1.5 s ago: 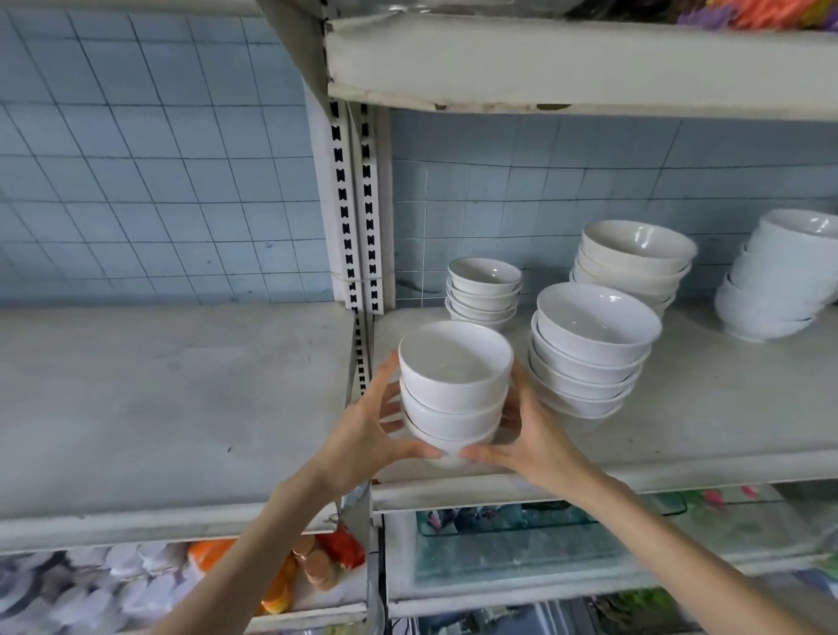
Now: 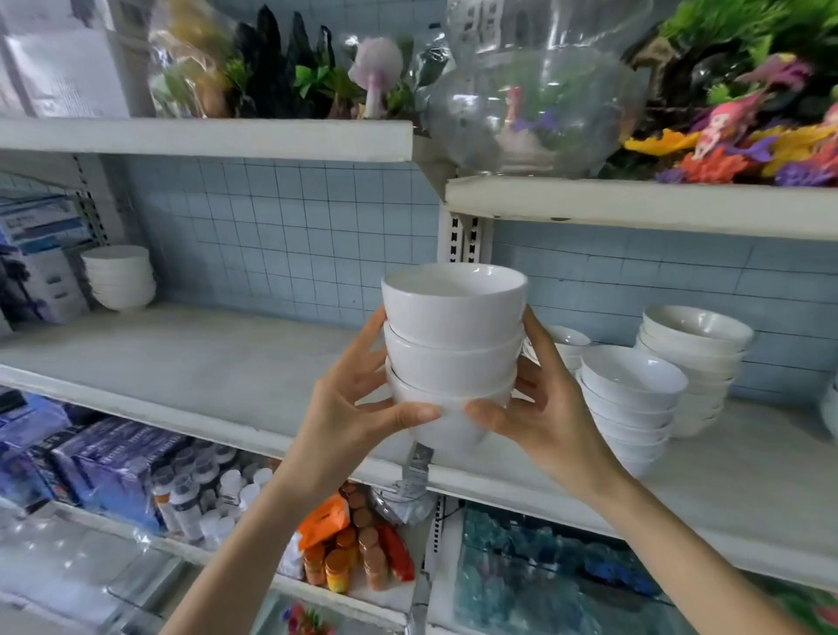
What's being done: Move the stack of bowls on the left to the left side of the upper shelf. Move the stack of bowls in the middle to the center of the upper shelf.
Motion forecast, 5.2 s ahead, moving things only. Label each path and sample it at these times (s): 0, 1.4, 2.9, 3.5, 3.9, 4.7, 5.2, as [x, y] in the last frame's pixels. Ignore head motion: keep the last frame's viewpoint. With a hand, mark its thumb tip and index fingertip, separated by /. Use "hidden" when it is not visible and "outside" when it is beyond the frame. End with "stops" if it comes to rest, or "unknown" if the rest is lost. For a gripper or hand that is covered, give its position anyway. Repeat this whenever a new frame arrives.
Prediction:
stack of three deep white bowls: [453, 347] [200, 298] [183, 334] [182, 325] [202, 310] [213, 302] [211, 297]
left hand: [439, 419]/[394, 305] [80, 313]/[75, 244] [81, 334]/[108, 288] [102, 316]/[100, 296] [132, 302]/[134, 287] [135, 298]/[145, 287] [79, 294]/[107, 288]
right hand: [470, 411]/[511, 293] [77, 300]/[151, 241] [91, 339]/[123, 292] [91, 306]/[135, 285] [117, 288]/[156, 271] [139, 283]/[175, 272] [124, 298]/[193, 310]

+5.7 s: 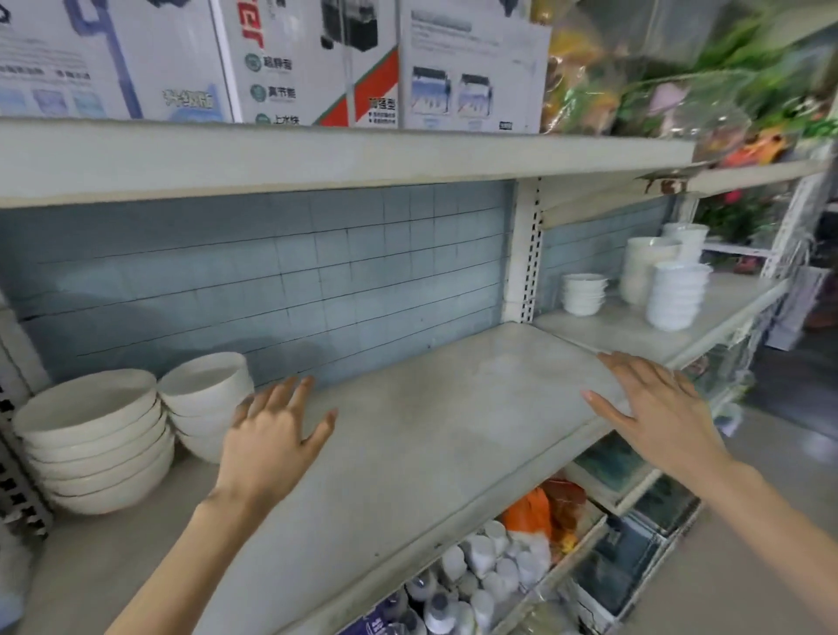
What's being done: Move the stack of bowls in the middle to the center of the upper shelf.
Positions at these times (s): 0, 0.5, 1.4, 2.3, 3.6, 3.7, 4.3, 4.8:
stack of five white bowls: [677, 296] [677, 296] [677, 296] [677, 296] [666, 294] [664, 294] [696, 258] [766, 231]
left hand: [333, 411]/[303, 392] [536, 397]/[490, 378] [623, 313]/[595, 295] [694, 314]/[658, 302] [688, 324]/[651, 288] [689, 325]/[645, 292] [728, 283]/[677, 258] [796, 257]/[753, 226]
right hand: [584, 389]/[603, 364] [811, 400]/[815, 352] outside [819, 301]/[806, 282] [695, 314]/[662, 274] [695, 314]/[661, 275] [722, 284]/[697, 243] [794, 250]/[750, 217]

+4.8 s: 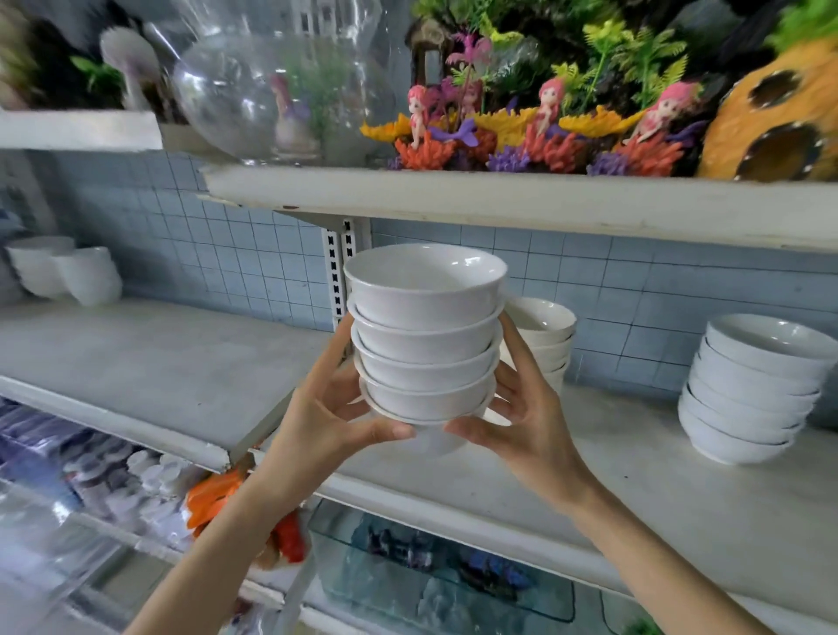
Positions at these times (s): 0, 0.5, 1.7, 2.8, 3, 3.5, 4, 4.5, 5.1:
stack of five white bowls: [426, 340] [305, 323] [7, 270] outside outside [35, 306] [91, 292] [110, 283] [119, 274]
left hand: [412, 434]/[372, 309] [271, 423]/[231, 284] outside outside outside outside/[23, 284] [44, 317]/[76, 274] [76, 303]/[89, 269] [93, 290]/[97, 268]
right hand: [446, 423]/[492, 305] [299, 414]/[384, 275] outside/[48, 241] outside outside outside/[38, 289] [47, 319]/[90, 279] [64, 304]/[109, 271] [72, 274]/[117, 258]

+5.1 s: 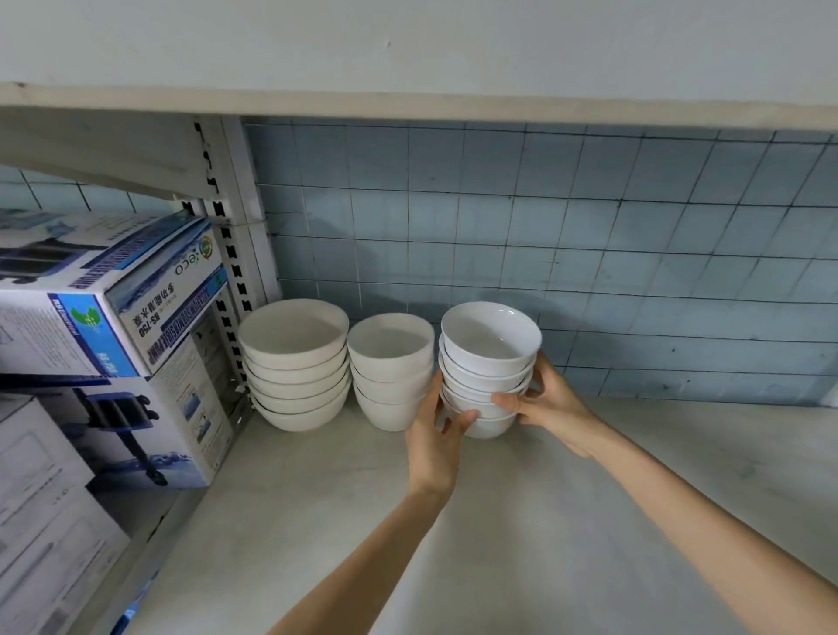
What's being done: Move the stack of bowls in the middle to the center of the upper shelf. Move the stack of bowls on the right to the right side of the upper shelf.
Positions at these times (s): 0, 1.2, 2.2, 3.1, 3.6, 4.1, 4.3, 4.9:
left hand: [476, 411]/[448, 363] [430, 428]/[434, 412] outside outside outside outside outside outside
right hand: [492, 400]/[502, 341] [579, 432]/[614, 388] unknown

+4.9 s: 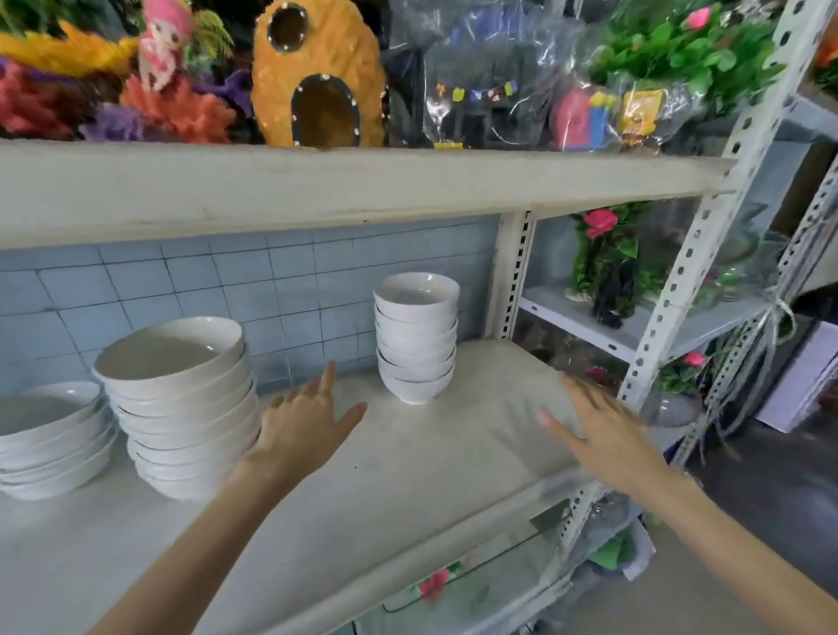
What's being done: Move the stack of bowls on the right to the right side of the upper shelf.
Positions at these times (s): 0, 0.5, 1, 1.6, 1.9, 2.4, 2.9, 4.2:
stack of three wide white bowls: [416, 312] [420, 312] [417, 311] [419, 289] [426, 279] [461, 303] [567, 390] hidden
left hand: [363, 396]/[330, 350] [437, 365]/[378, 304] [430, 356]/[375, 307] [433, 335]/[380, 280] [441, 329]/[382, 267] [474, 370]/[405, 283] [615, 489]/[471, 385] unknown
right hand: [538, 412]/[559, 369] [458, 346]/[458, 294] [438, 347]/[430, 293] [434, 330]/[439, 264] [443, 319]/[460, 246] [494, 360]/[477, 278] [661, 482]/[547, 327] unknown

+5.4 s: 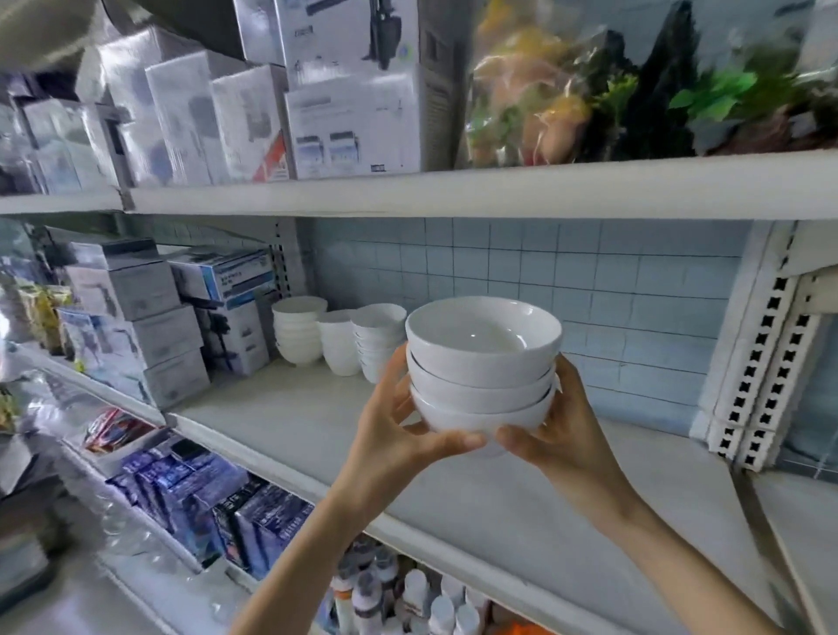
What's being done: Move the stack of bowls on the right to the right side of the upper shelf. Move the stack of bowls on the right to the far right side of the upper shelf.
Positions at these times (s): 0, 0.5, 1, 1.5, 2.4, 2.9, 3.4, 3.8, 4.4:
stack of three wide white bowls: [482, 367] [366, 385] [408, 381] [429, 367] [427, 356] [426, 359] [426, 359] [426, 359] hidden
left hand: [488, 452]/[441, 344] [347, 448]/[344, 355] [394, 430]/[394, 363] [414, 402]/[412, 354] [418, 380]/[412, 351] [354, 376]/[363, 365] [362, 371]/[375, 362] [451, 415]/[463, 390] [697, 571]/[671, 511]
right hand: [497, 441]/[520, 344] [343, 447]/[401, 361] [388, 425]/[427, 366] [417, 407]/[454, 359] [424, 357]/[446, 343] [454, 378]/[497, 386] [528, 499]/[653, 477] outside unknown

